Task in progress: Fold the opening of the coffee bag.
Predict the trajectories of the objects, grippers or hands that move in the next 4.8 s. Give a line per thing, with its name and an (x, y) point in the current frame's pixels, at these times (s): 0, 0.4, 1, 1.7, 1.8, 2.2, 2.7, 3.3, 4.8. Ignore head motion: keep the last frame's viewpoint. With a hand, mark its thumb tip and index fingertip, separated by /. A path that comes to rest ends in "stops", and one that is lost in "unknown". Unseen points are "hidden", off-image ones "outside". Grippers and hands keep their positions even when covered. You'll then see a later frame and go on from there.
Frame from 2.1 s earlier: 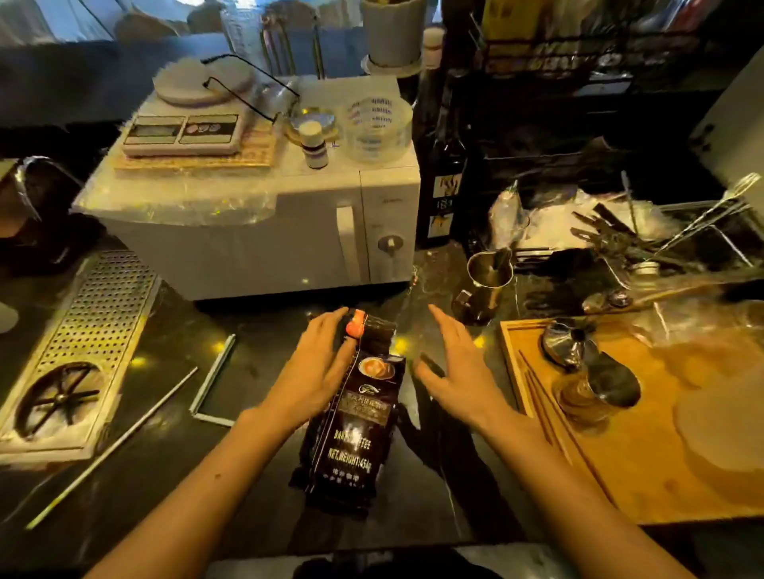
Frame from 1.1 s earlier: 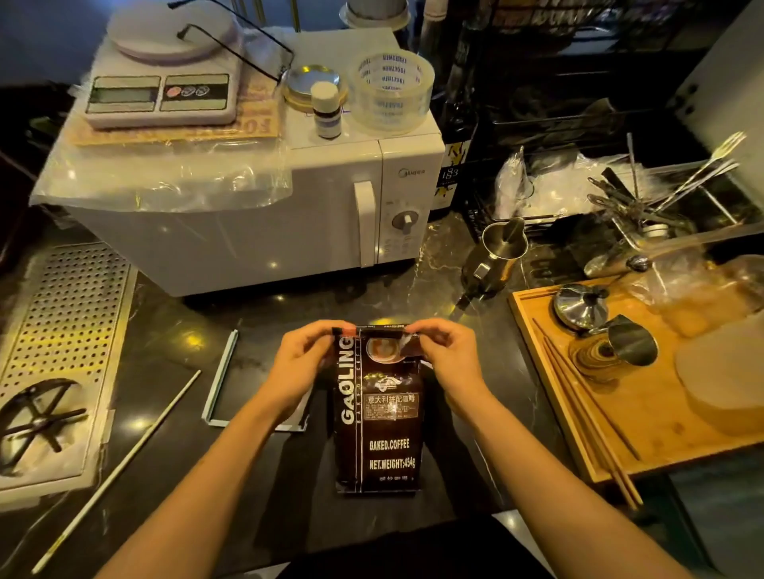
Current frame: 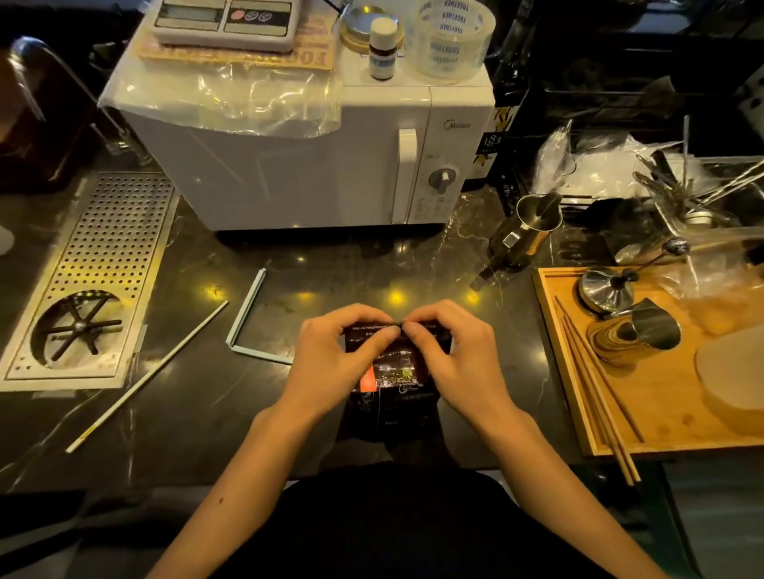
dark brown coffee bag: (394, 380) (387, 394) (385, 390) (395, 385) (398, 387) (394, 388) (391, 389) (396, 382) (191, 399)
left hand: (393, 332)/(394, 325) (392, 351)/(387, 347) (380, 351)/(373, 344) (357, 342)/(360, 334) (360, 342)/(364, 336) (387, 342)/(389, 336) (385, 343)/(385, 336) (364, 337)/(372, 329) (144, 398)/(133, 378)
right hand: (410, 326)/(407, 325) (409, 346)/(407, 346) (408, 338)/(405, 342) (432, 337)/(429, 331) (433, 333)/(430, 331) (427, 338)/(422, 336) (410, 334)/(412, 339) (434, 327)/(421, 319) (238, 311)/(232, 295)

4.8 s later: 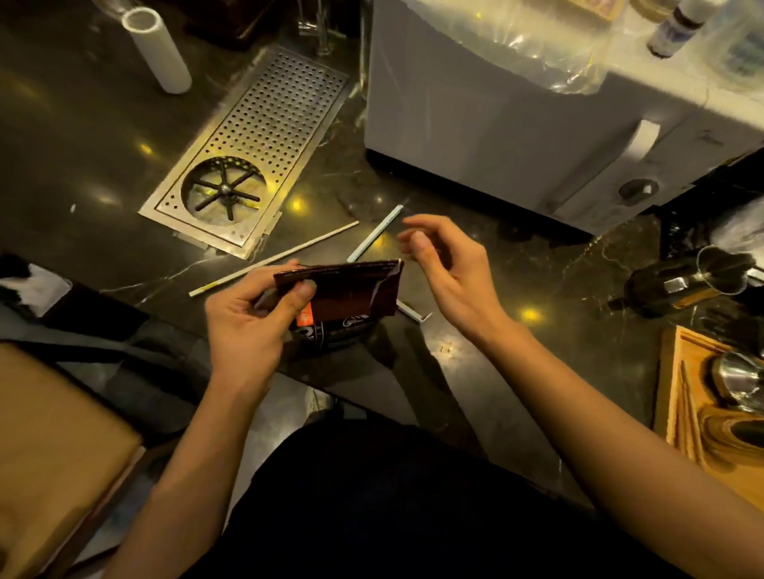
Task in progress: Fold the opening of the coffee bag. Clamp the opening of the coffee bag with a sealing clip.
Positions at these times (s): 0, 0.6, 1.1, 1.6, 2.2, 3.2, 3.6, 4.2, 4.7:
dark brown coffee bag: (340, 303) (296, 301) (343, 291) (480, 305) (488, 313) (496, 313) (492, 315) stops
light blue sealing clip: (372, 239) (385, 226) (459, 239) (504, 292) (490, 288) (497, 275) (496, 276) (483, 265) (487, 273)
left hand: (304, 284)/(300, 261) (261, 283)/(252, 261) (319, 262)/(316, 249) (473, 264)/(484, 252) (485, 267)/(490, 256) (465, 276)/(468, 243) (458, 268)/(455, 264) (493, 270)/(490, 253) (490, 270)/(484, 257)
right hand: (404, 240)/(400, 222) (361, 271)/(363, 261) (475, 222)/(477, 197) (555, 295)/(561, 271) (540, 291)/(551, 275) (536, 287)/(552, 270) (535, 292)/(545, 276) (493, 268)/(499, 250) (509, 273)/(507, 259)

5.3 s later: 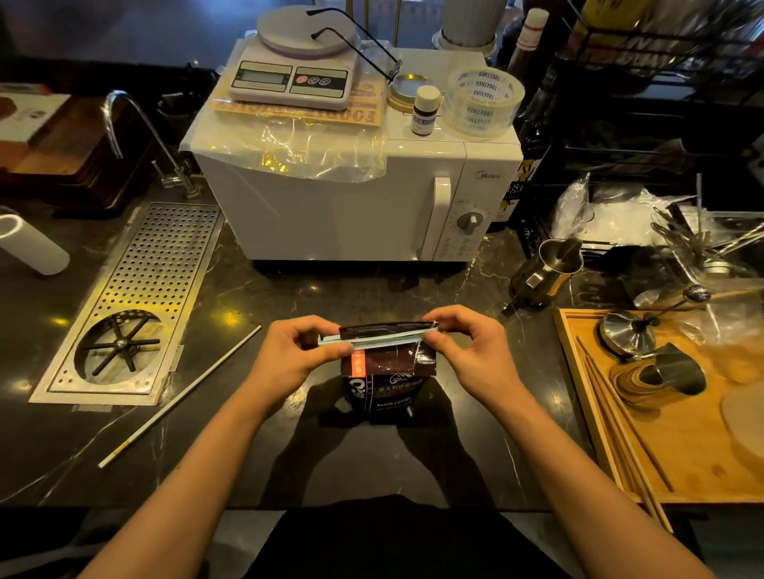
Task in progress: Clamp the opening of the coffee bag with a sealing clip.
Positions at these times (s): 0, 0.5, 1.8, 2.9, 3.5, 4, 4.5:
dark brown coffee bag: (387, 372) (384, 372) (383, 367) (386, 371) (385, 371) (387, 364) (387, 357)
light blue sealing clip: (377, 339) (381, 332) (382, 326) (375, 339) (380, 335) (379, 331) (378, 317)
left hand: (348, 348)/(344, 336) (381, 336)/(382, 317) (376, 313)/(380, 306) (375, 343)/(370, 324) (372, 341)/(371, 324) (349, 336)/(346, 322) (340, 319)/(348, 315)
right hand: (428, 332)/(425, 318) (392, 334)/(386, 315) (392, 309)/(391, 308) (416, 328)/(412, 317) (407, 334)/(399, 319) (424, 326)/(414, 313) (419, 308)/(410, 307)

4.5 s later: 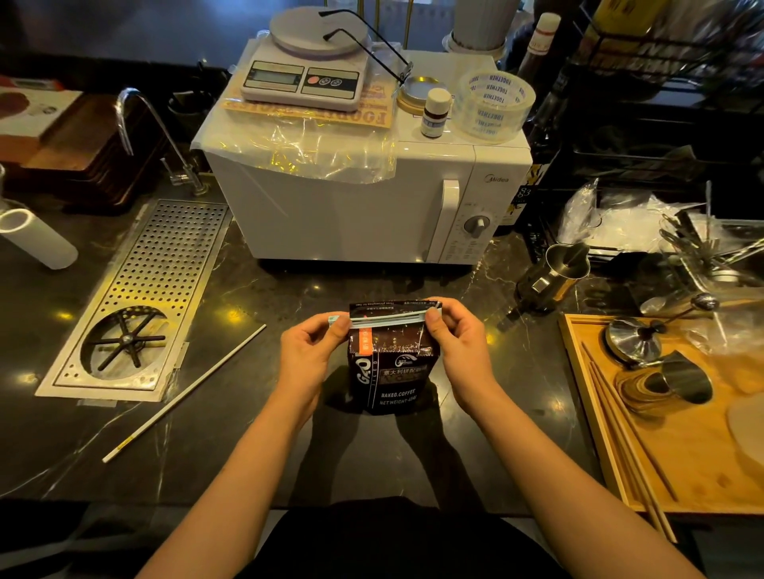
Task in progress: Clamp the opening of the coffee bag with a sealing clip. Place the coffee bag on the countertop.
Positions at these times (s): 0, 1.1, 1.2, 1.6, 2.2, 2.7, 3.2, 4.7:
dark brown coffee bag: (393, 358) (384, 347) (380, 343) (333, 320) (437, 400) outside hidden hidden
light blue sealing clip: (384, 319) (375, 300) (369, 294) (308, 266) (440, 344) hidden hidden hidden
left hand: (347, 319)/(354, 315) (369, 380)/(351, 330) (361, 375)/(339, 322) (317, 369)/(288, 307) (409, 462)/(392, 380) outside unknown
right hand: (426, 310)/(417, 309) (390, 378)/(411, 337) (383, 373)/(408, 329) (345, 369)/(387, 316) (437, 468)/(516, 423) outside unknown

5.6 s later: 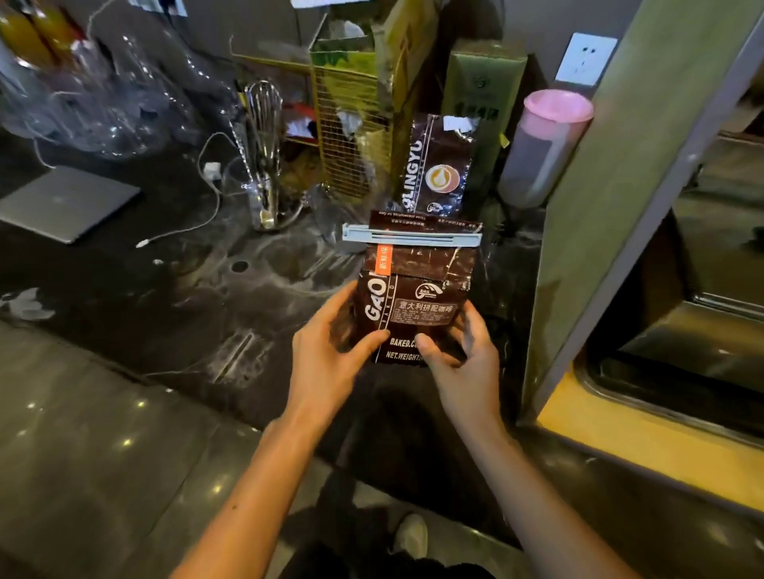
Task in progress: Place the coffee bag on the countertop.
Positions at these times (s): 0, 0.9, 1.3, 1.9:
dark brown coffee bag: (415, 290) (406, 282) (416, 256) (415, 254)
light blue sealing clip: (412, 236) (409, 246) (417, 222) (418, 220)
left hand: (388, 332)/(362, 273) (384, 314)/(381, 265) (394, 285)/(392, 238) (374, 293)/(371, 262)
right hand: (416, 332)/(450, 292) (393, 325)/(436, 288) (408, 296)/(445, 259) (416, 303)/(452, 286)

